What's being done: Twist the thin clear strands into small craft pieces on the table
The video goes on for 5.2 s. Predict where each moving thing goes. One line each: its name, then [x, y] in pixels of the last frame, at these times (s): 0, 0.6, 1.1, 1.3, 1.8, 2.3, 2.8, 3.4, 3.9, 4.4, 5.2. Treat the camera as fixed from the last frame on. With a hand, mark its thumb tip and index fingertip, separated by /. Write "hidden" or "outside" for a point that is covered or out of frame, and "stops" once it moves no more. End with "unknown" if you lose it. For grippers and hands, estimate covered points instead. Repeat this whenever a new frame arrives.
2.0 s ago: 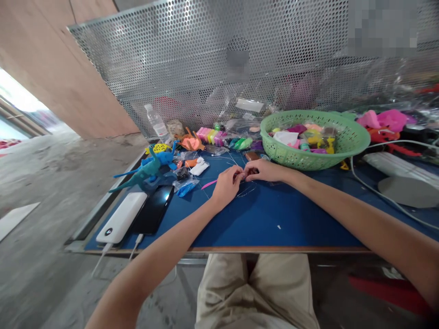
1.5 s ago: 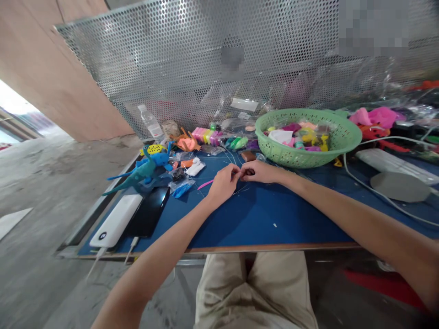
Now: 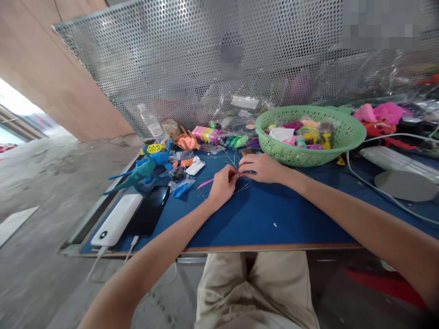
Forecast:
left hand: [237, 175]/[238, 175] [237, 176]/[239, 178] [237, 176]/[238, 178] [237, 176]/[238, 178] [239, 176]/[237, 178] [235, 173]/[233, 174] [233, 170]/[232, 171] [233, 169]/[234, 170] [232, 165]/[234, 167] [236, 167]/[237, 168] [231, 164]/[231, 168]

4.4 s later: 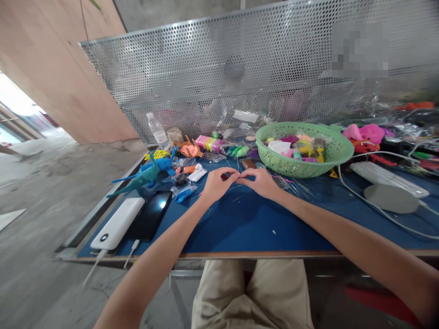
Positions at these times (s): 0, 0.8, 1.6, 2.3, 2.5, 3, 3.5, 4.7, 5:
left hand: [239, 174]/[239, 176] [235, 172]/[234, 175] [231, 170]/[232, 174] [230, 167]/[230, 170] [230, 168]/[231, 170] [234, 171]/[236, 170] [233, 169]/[234, 169] [241, 180]/[242, 181] [240, 179]/[243, 178]
right hand: [238, 180]/[237, 181] [242, 179]/[235, 179] [237, 181]/[235, 173] [238, 176]/[239, 169] [235, 178]/[235, 175] [234, 179]/[233, 180] [236, 179]/[236, 182] [241, 173]/[242, 178] [242, 171]/[241, 176]

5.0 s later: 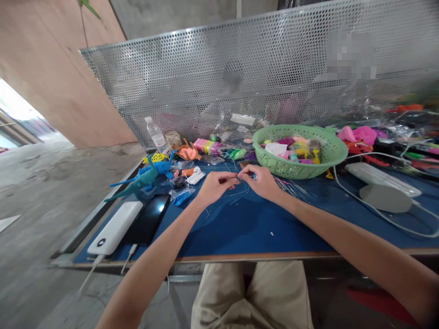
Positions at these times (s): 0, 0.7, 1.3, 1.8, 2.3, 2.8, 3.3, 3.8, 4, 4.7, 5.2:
left hand: [238, 181]/[241, 180] [239, 182]/[243, 174] [238, 180]/[240, 178] [237, 177]/[238, 176] [233, 174]/[232, 172] [234, 174]/[233, 171] [233, 173]/[234, 170] [235, 172]/[234, 175] [235, 173]/[234, 175] [233, 176]/[233, 181] [232, 174]/[233, 179]
right hand: [239, 174]/[239, 178] [238, 174]/[241, 181] [238, 176]/[244, 184] [237, 179]/[237, 184] [239, 177]/[238, 180] [238, 178]/[237, 177] [237, 177]/[236, 179] [236, 178]/[235, 180] [234, 180]/[234, 182] [236, 189]/[237, 185] [240, 177]/[241, 182]

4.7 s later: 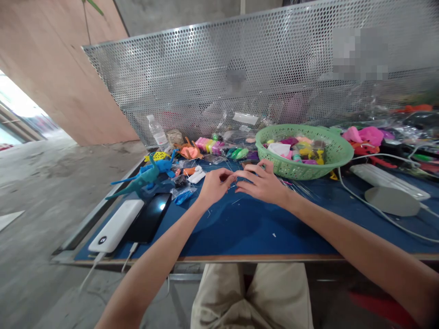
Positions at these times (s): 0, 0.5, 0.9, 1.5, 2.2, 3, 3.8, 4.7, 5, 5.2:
right hand: [238, 189]/[239, 185] [242, 176]/[244, 182] [241, 178]/[245, 183] [235, 187]/[235, 184] [240, 176]/[241, 180] [238, 175]/[241, 180] [241, 174]/[243, 178] [243, 178]/[239, 180] stops

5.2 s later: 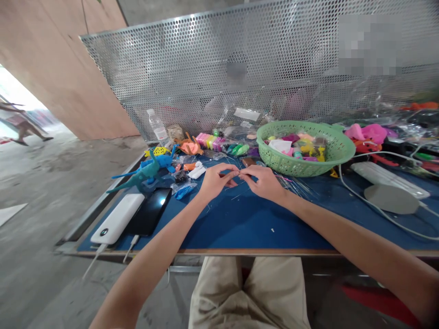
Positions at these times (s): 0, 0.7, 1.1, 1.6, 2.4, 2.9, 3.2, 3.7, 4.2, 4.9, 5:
thin clear strands: [239, 175] [240, 175] [242, 176] [240, 184] [238, 186] [238, 185] [237, 187] [238, 186] [239, 188] stops
left hand: [239, 173]/[238, 173] [235, 175]/[241, 172] [237, 176]/[241, 176] [237, 185]/[241, 186] [236, 189]/[237, 188] [237, 188]/[235, 184] [236, 192]/[235, 188] [240, 191]/[237, 192] [240, 196]/[241, 193] [241, 192]/[240, 193] [241, 191]/[240, 193]
right hand: [241, 176]/[238, 178] [243, 175]/[240, 176] [248, 170]/[243, 173] [246, 180]/[240, 181] [241, 186]/[239, 189] [240, 184]/[239, 185] [238, 186]/[238, 188] [239, 187]/[241, 187] [241, 188]/[240, 191] [245, 185]/[242, 190] [245, 184]/[242, 190]

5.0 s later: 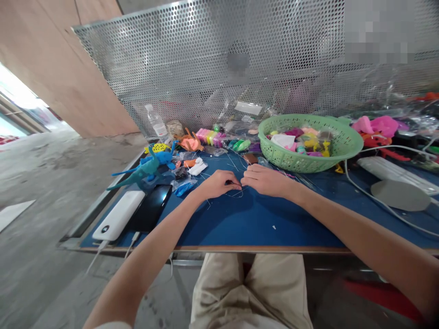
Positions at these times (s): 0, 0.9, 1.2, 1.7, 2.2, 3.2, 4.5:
thin clear strands: [241, 186] [242, 180] [241, 171] [239, 171] [239, 171] [240, 176] [240, 176]
left hand: [242, 188]/[241, 189] [241, 182]/[241, 183] [236, 169]/[239, 167] [236, 171]/[241, 171] [237, 172]/[241, 174] [240, 181]/[238, 178] [238, 179]/[238, 181]
right hand: [246, 181]/[243, 186] [250, 175]/[241, 180] [249, 165]/[242, 154] [241, 172]/[235, 167] [241, 173]/[237, 166] [239, 176]/[238, 170] [242, 177]/[239, 176]

